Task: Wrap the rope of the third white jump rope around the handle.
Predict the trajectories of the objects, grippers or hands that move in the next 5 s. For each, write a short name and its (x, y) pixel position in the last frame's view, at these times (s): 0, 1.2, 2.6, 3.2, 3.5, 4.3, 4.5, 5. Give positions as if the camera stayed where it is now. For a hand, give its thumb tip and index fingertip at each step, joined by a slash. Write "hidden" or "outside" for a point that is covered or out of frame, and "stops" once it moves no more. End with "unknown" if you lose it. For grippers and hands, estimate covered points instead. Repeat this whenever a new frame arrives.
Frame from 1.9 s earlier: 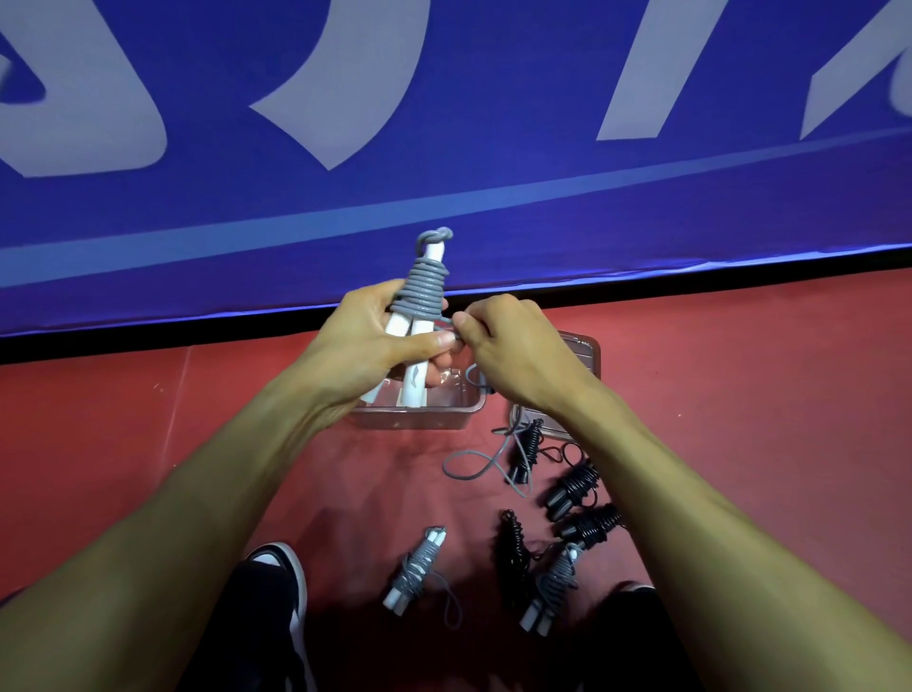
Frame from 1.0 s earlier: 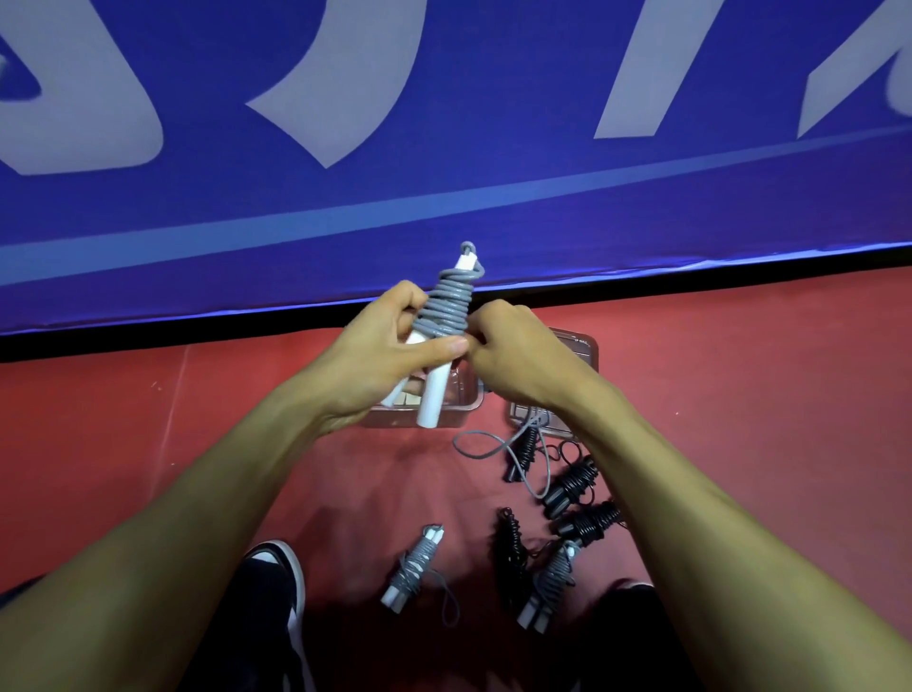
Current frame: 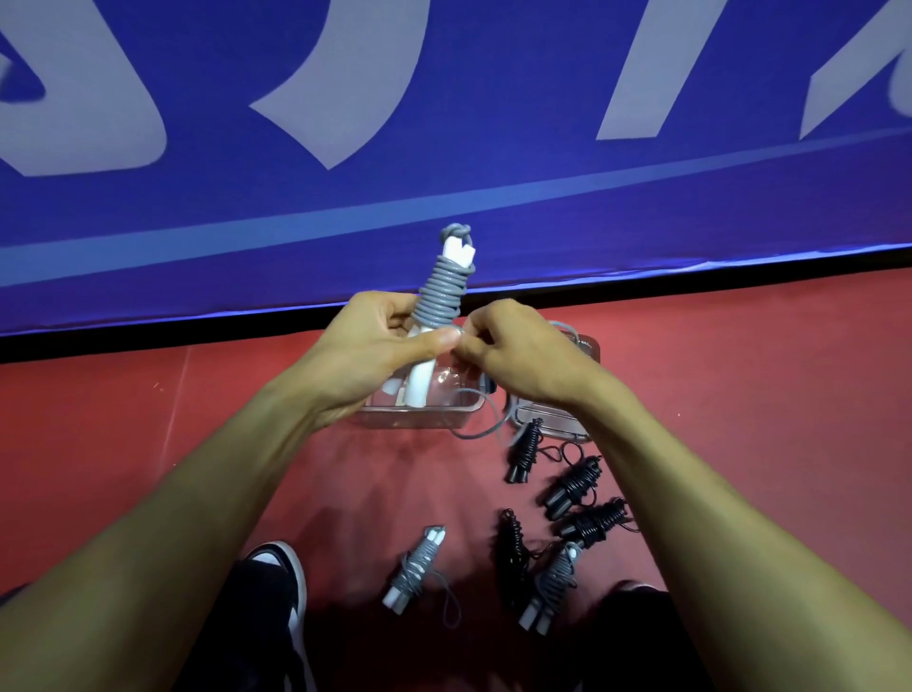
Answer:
white jump rope with gray cord: (435, 312) (429, 310) (441, 305) (459, 296) (458, 285) (437, 301) (432, 295) (441, 285)
left hand: (458, 337)/(460, 323) (447, 336)/(427, 309) (451, 347)/(460, 325) (462, 351)/(456, 324) (448, 316)/(462, 317) (460, 358)/(446, 329) (451, 353)/(434, 323) (414, 282)/(446, 307)
right hand: (450, 335)/(470, 365) (437, 343)/(449, 365) (435, 302)/(466, 363) (431, 301)/(471, 364) (442, 285)/(458, 353) (437, 293)/(472, 376) (440, 302)/(472, 371) (442, 294)/(478, 377)

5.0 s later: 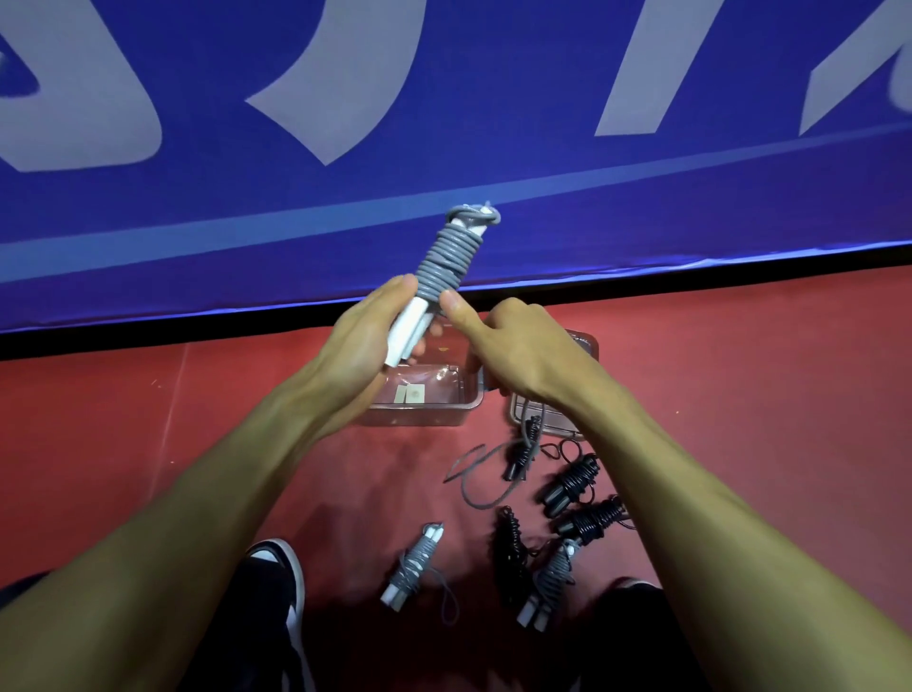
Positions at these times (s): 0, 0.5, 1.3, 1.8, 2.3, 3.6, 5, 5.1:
white jump rope with gray cord: (437, 281) (424, 292) (418, 280) (405, 304) (387, 282) (433, 312) (429, 308) (437, 309)
left hand: (410, 278)/(443, 302) (459, 320)/(427, 303) (435, 293)/(440, 288) (451, 339)/(428, 311) (435, 319)/(419, 277) (466, 336)/(456, 320) (468, 348)/(450, 302) (452, 329)/(458, 311)
right hand: (439, 290)/(476, 373) (453, 326)/(467, 357) (432, 317)/(436, 362) (437, 328)/(451, 374) (424, 323)/(423, 345) (452, 340)/(458, 366) (464, 352)/(459, 371) (459, 342)/(460, 367)

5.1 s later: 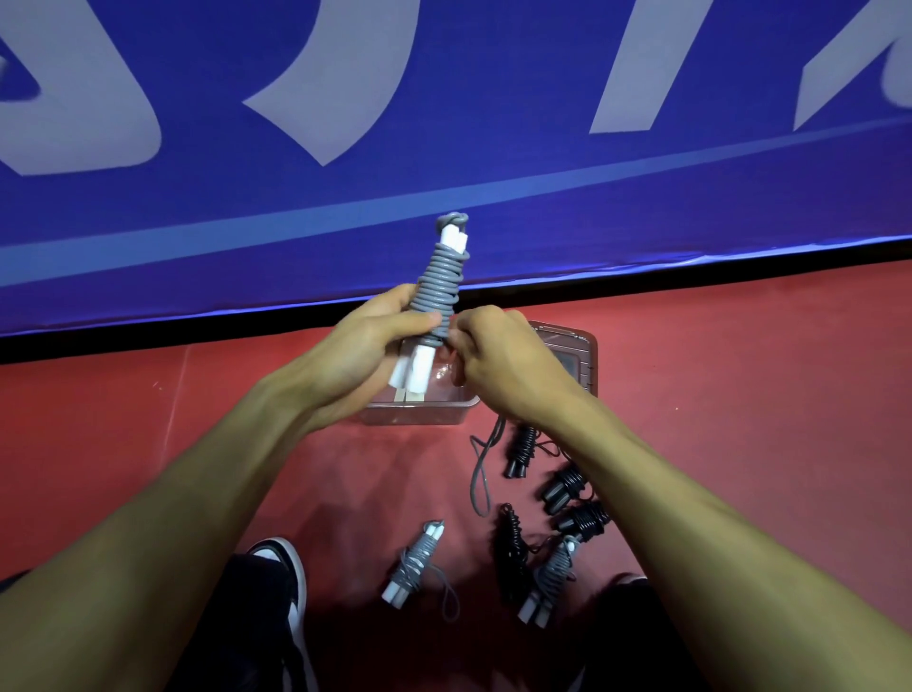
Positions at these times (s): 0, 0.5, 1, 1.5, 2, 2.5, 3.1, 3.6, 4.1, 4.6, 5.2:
white jump rope with gray cord: (433, 304) (405, 297) (410, 296) (413, 305) (439, 308) (404, 299) (440, 308) (442, 320) (424, 305) (417, 310) (441, 326)
left hand: (448, 323)/(454, 306) (450, 326)/(405, 285) (428, 310)/(439, 300) (470, 329)/(415, 293) (457, 330)/(455, 306) (450, 332)/(404, 290) (456, 344)/(456, 328) (470, 371)/(440, 313) (461, 340)/(434, 311) (442, 356)/(415, 311) (468, 365)/(461, 340)
right hand: (455, 337)/(456, 362) (457, 341)/(456, 361) (442, 317)/(453, 356) (446, 335)/(454, 370) (456, 339)/(463, 363) (440, 337)/(452, 366) (482, 348)/(478, 364) (455, 369)/(491, 374) (457, 338)/(497, 364) (445, 350)/(483, 371) (459, 341)/(494, 355)

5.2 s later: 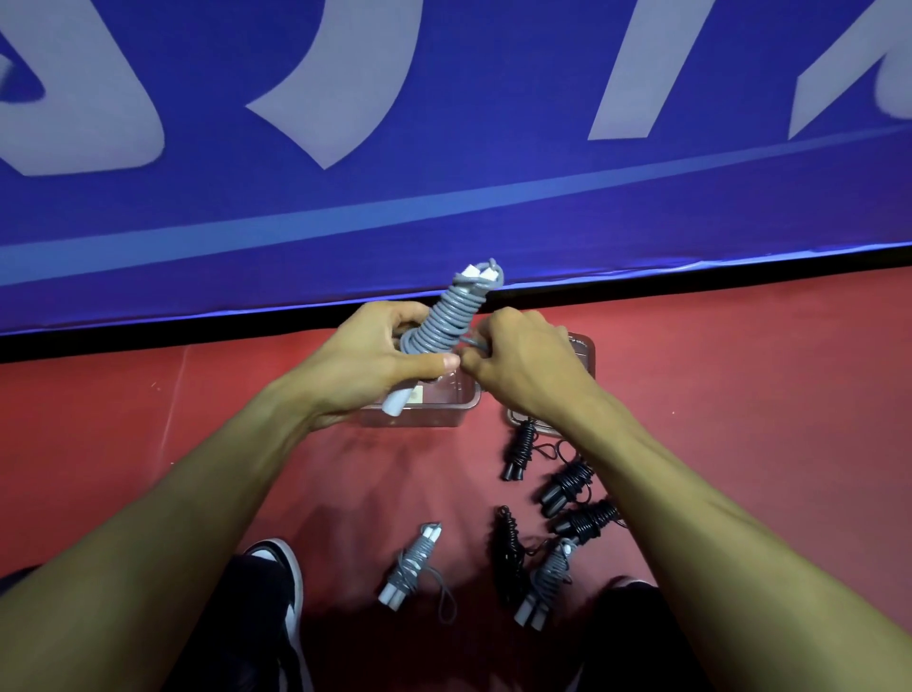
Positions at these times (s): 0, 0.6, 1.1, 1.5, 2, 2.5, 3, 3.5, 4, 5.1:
white jump rope with gray cord: (440, 328) (418, 312) (412, 311) (407, 310) (402, 309) (407, 309) (425, 311) (406, 316) (430, 305) (394, 354)
left hand: (466, 367)/(460, 343) (466, 344)/(438, 309) (459, 336)/(431, 308) (446, 342)/(419, 311) (437, 315)/(434, 311) (465, 330)/(429, 307) (445, 316)/(441, 307) (432, 279)/(414, 314) (419, 321)/(414, 304) (382, 363)/(391, 361)
right hand: (458, 343)/(492, 357) (446, 343)/(473, 366) (445, 338)/(467, 358) (455, 320)/(444, 326) (474, 335)/(445, 296) (453, 328)/(440, 298) (452, 322)/(449, 294) (405, 343)/(426, 305) (440, 314)/(449, 291) (402, 357)/(400, 358)

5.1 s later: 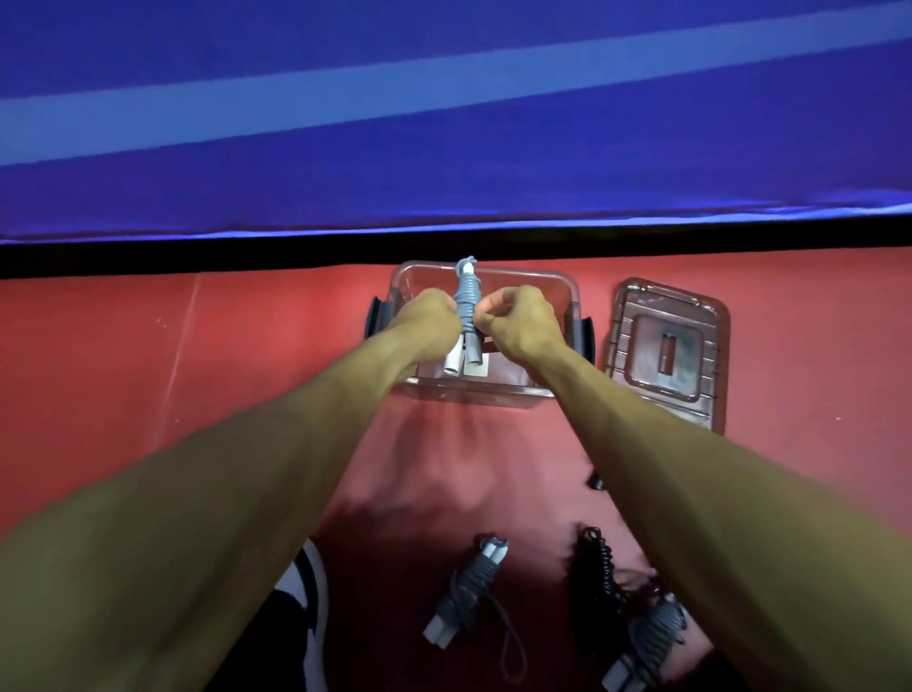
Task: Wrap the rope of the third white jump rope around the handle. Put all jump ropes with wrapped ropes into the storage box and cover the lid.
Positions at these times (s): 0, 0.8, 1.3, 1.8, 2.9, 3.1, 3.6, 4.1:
white jump rope with gray cord: (466, 314) (451, 333) (462, 366) (462, 366) (462, 366) (462, 366) (462, 366) hidden
white jump rope with gray cord: (466, 591) (466, 591) (466, 591) (473, 584) (497, 356) (492, 332) (497, 330) (496, 356)
left hand: (448, 326)/(460, 323) (437, 347)/(446, 360) (459, 440)/(471, 439) (476, 603)/(455, 553) (512, 362)/(497, 351) (522, 335)/(476, 320) (496, 289)/(504, 322) (494, 316)/(499, 337)
right hand: (477, 319)/(474, 320) (442, 369)/(435, 373) (516, 447)/(499, 445) (503, 593)/(500, 586) (510, 357)/(507, 369) (518, 333)/(509, 339) (511, 343)/(508, 346) (525, 361)/(504, 351)

